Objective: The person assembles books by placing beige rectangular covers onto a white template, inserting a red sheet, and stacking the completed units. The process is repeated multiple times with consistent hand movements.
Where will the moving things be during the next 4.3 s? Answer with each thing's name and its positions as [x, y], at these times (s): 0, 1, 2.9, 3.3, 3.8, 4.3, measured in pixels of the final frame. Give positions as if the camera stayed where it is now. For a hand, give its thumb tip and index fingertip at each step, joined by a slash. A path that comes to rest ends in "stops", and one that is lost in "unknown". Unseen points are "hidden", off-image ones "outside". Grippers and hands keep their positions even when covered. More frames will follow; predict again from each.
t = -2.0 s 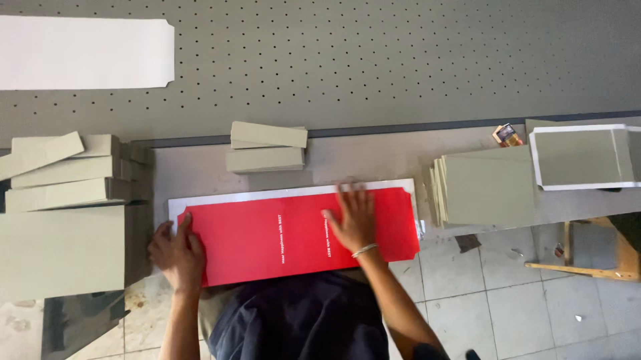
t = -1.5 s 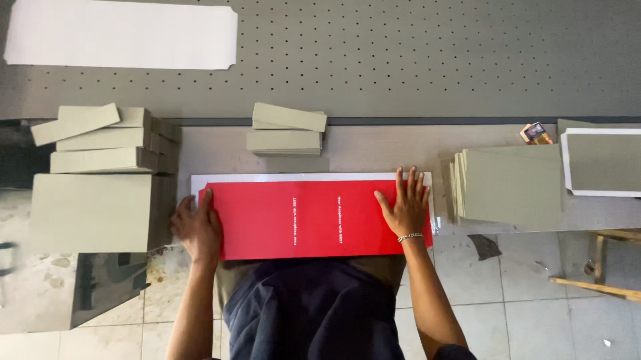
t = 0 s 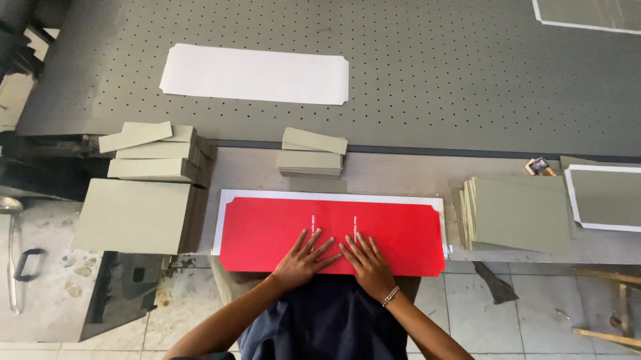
red cover sheet lined with boards: [332, 236] [356, 163] [481, 42] stops
large beige board: [521, 212] [521, 212] [521, 212] [521, 212] [521, 212] [536, 210]
left hand: [321, 260]/[342, 253] [215, 173]/[213, 163] [224, 116]/[196, 107] [284, 237]/[280, 221] [284, 244]/[280, 232] [291, 241]/[286, 230]
right hand: [357, 263]/[340, 244] [457, 177]/[462, 175] [381, 239]/[382, 228] [382, 230]/[381, 222] [470, 236]/[487, 222] [524, 242]/[516, 219]

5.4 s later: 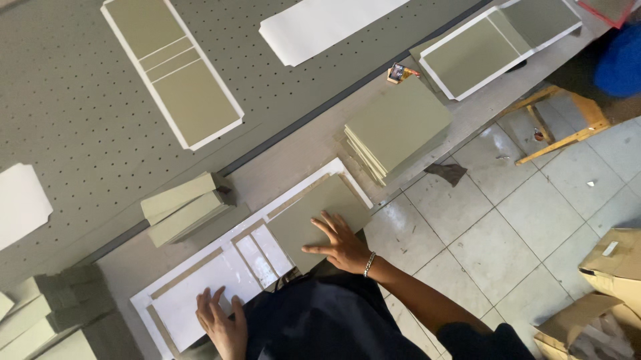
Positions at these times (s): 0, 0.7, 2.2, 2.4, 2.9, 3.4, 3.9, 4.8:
large beige board: [319, 220] [319, 220] [316, 205] [327, 208] stops
large beige board: outside outside [209, 290] [222, 285] [213, 290] stops
narrow beige strip: hidden hidden hidden hidden [213, 198] [213, 195] [203, 217] [276, 246]
narrow beige strip: [178, 196] [178, 196] [178, 196] [178, 196] [178, 196] [187, 182] [241, 173] [287, 237]
left hand: [234, 297]/[221, 288] outside [253, 303]/[252, 279] [264, 305]/[263, 277] [261, 264]/[247, 249] [198, 224]/[184, 204] [211, 257]/[185, 233] [286, 257]/[275, 235]
right hand: [327, 249]/[303, 248] [325, 265]/[303, 246] [315, 228]/[307, 212] [322, 233]/[314, 216] [301, 226]/[295, 207] [228, 178]/[209, 159] [270, 190]/[269, 175] [292, 242]/[290, 230]

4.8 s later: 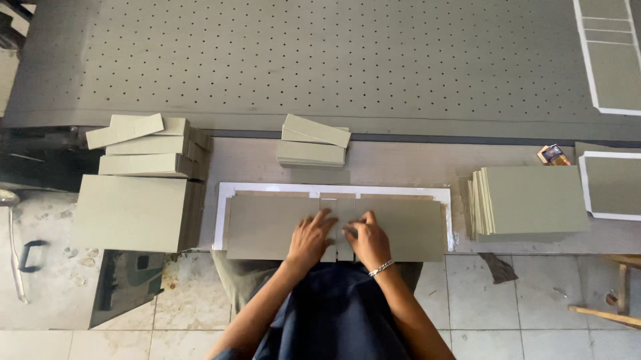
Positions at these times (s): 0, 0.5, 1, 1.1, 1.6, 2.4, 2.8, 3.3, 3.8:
left hand: [333, 244]/[336, 219] [331, 239]/[334, 211] [307, 225]/[301, 205] [306, 230]/[299, 209] [308, 231]/[309, 208] [326, 228]/[327, 207] [327, 228]/[327, 208] [326, 225]/[326, 209] [277, 206]/[271, 191]
right hand: [345, 234]/[349, 223] [342, 235]/[348, 208] [364, 229]/[373, 207] [360, 232]/[368, 211] [323, 236]/[328, 204] [348, 227]/[353, 206] [348, 228]/[354, 205] [348, 226]/[355, 204] [368, 216]/[370, 212]

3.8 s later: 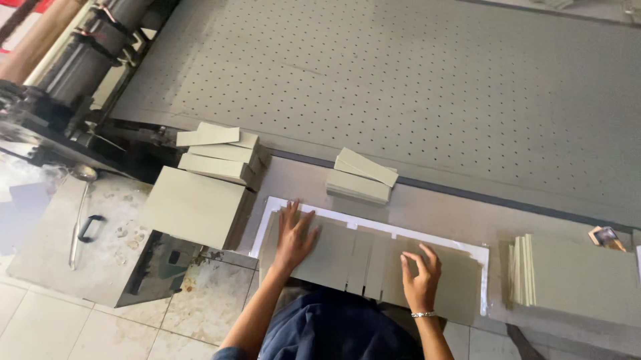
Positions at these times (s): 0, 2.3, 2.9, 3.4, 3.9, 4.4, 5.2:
red sheet with white back: hidden outside [609, 116] outside [482, 210] [399, 246] [398, 247]
left hand: [318, 229]/[316, 214] [305, 228]/[294, 198] [462, 147]/[439, 77] [440, 138]/[451, 128] [295, 165]/[285, 152] [271, 211]/[277, 203] [272, 215]/[277, 202]
right hand: [403, 258]/[405, 254] [604, 167]/[606, 171] outside outside [580, 257]/[580, 249] [484, 273]/[484, 258] [485, 272]/[485, 256]

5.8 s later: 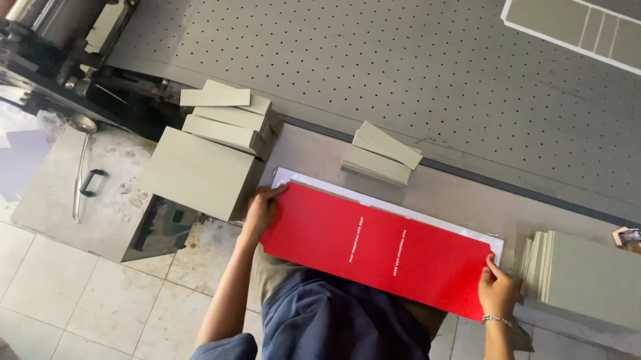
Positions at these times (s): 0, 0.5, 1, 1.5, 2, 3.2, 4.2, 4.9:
red sheet with white back: [377, 248] [378, 246] [377, 245] [378, 244] [382, 243] [382, 234] [441, 162] outside
large beige board: hidden hidden hidden hidden hidden hidden [525, 186] outside
large beige board: hidden hidden hidden hidden hidden hidden [358, 143] [598, 107]
narrow beige strip: hidden hidden hidden hidden hidden hidden [430, 158] outside
narrow beige strip: hidden hidden hidden hidden hidden hidden [451, 164] outside
left hand: [270, 204]/[287, 185] [271, 201]/[291, 185] [275, 195]/[291, 183] [275, 199]/[292, 185] [278, 199]/[289, 182] [359, 258]/[376, 256] [317, 116]/[308, 112] [387, 174]/[388, 151]
right hand: [487, 268]/[487, 257] [490, 269]/[490, 256] [489, 269]/[490, 256] [485, 270]/[486, 255] [307, 228]/[314, 200] [378, 269]/[377, 244] [557, 191]/[563, 192] [486, 213]/[494, 205]

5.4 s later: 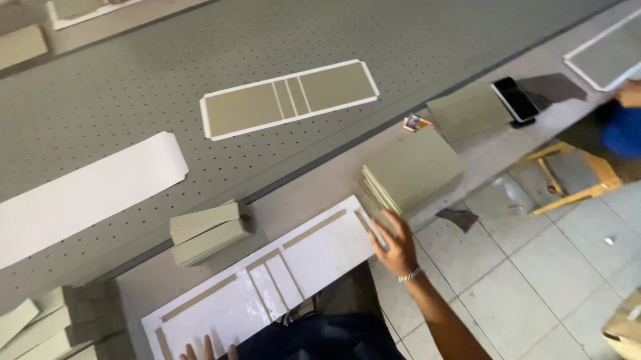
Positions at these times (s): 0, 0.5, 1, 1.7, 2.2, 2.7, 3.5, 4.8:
large beige board: [415, 167] [408, 194] [335, 258] [337, 249] [340, 244] [336, 252] stops
large beige board: outside outside outside outside outside [212, 338] [213, 326] [213, 326]
narrow beige strip: hidden hidden [210, 237] [210, 237] [210, 237] [210, 237] [210, 237] [227, 270]
narrow beige strip: [205, 219] [205, 219] [205, 219] [205, 219] [205, 219] [205, 219] [203, 216] [293, 272]
right hand: [372, 231]/[375, 217] [419, 220]/[399, 214] [343, 285]/[324, 282] [335, 298]/[322, 276] [335, 292]/[324, 271] [325, 290]/[320, 253] [230, 222]/[223, 209] [300, 298]/[298, 274]

